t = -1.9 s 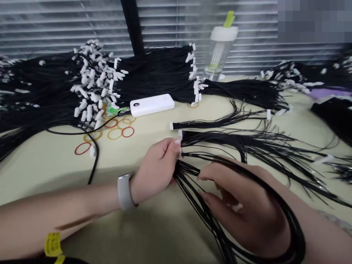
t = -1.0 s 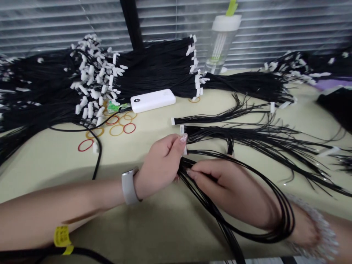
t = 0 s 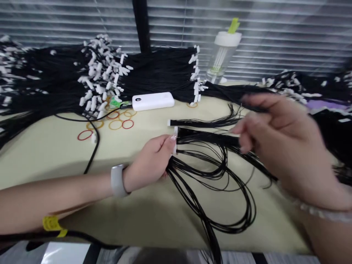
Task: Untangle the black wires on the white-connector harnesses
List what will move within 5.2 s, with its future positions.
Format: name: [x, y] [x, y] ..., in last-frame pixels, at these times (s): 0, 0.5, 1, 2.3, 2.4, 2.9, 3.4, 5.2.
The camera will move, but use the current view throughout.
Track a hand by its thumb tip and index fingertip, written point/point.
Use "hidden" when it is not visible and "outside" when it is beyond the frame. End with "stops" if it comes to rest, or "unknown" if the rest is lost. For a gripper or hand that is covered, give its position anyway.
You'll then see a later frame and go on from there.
black wire harness with white connectors: [201, 174] [201, 196] [195, 192] [194, 199] [195, 199] [194, 200] [196, 192] [200, 198]
left hand: [178, 136]/[173, 155] [182, 151]/[176, 172] [180, 152]/[173, 172] [185, 157]/[175, 176] [185, 158]/[175, 177] [185, 158]/[178, 180] [182, 151]/[176, 173] [183, 156]/[176, 176]
right hand: [248, 118]/[247, 103] [210, 170]/[203, 171] [207, 170]/[203, 171] [206, 178]/[208, 182] [206, 178]/[206, 181] [208, 178]/[201, 178] [207, 180]/[224, 173] [240, 135]/[235, 129]

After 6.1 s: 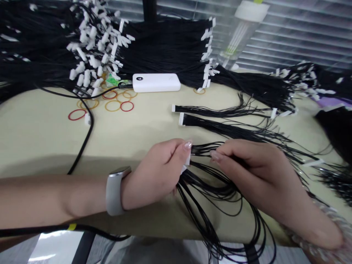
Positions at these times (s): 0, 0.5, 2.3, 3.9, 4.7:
black wire harness with white connectors: [205, 188] [205, 191] [203, 180] [214, 188] [208, 189]
right hand: [216, 160]/[224, 173] [208, 165]/[207, 172] [213, 196]/[217, 207] unknown

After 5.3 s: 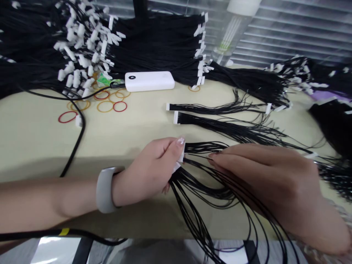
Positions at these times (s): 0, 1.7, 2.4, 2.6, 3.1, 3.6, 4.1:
black wire harness with white connectors: [202, 188] [194, 177] [201, 180] [204, 182] [204, 186] stops

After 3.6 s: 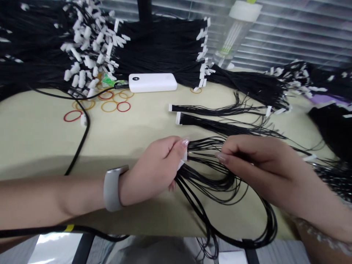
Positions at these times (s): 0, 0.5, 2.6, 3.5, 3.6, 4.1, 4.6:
black wire harness with white connectors: [206, 182] [205, 182] [204, 167] [196, 167] [196, 167] [195, 167] [206, 176]
left hand: [190, 141]/[182, 161] [191, 142]/[184, 162] [185, 133]/[181, 152] [188, 139]/[183, 156] [188, 139]/[184, 156] [189, 139]/[184, 156] [190, 141]/[184, 159]
right hand: [223, 159]/[231, 171] [218, 150]/[225, 164] unknown

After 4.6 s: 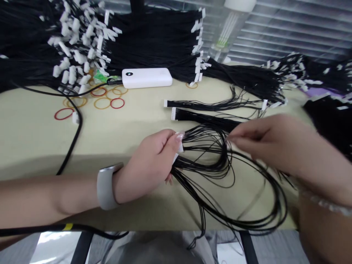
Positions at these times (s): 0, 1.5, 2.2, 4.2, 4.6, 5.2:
black wire harness with white connectors: [201, 170] [200, 177] [198, 180] [200, 175] [201, 179] [199, 181]
left hand: [184, 136]/[179, 154] [182, 135]/[176, 157] [187, 140]/[177, 160] [185, 137]/[175, 157] [185, 143]/[174, 161] [186, 142]/[176, 162]
right hand: [237, 142]/[231, 143] [217, 152]/[219, 157] [204, 158]/[199, 164] unknown

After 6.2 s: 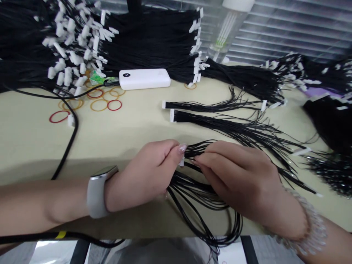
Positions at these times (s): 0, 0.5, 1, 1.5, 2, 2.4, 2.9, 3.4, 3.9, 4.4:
black wire harness with white connectors: [197, 188] [200, 190] [196, 171] [183, 170] [183, 169] [181, 170] [196, 172] [197, 178] [197, 180] [195, 180]
left hand: [185, 147]/[174, 167] [189, 150]/[176, 168] [179, 133]/[172, 153] [180, 137]/[172, 155] [181, 137]/[173, 155] [179, 137]/[171, 156] [182, 138]/[173, 157] [181, 140]/[172, 159] [179, 139]/[170, 160] [178, 138]/[171, 160]
right hand: [207, 165]/[199, 165] [201, 161]/[202, 159] unknown

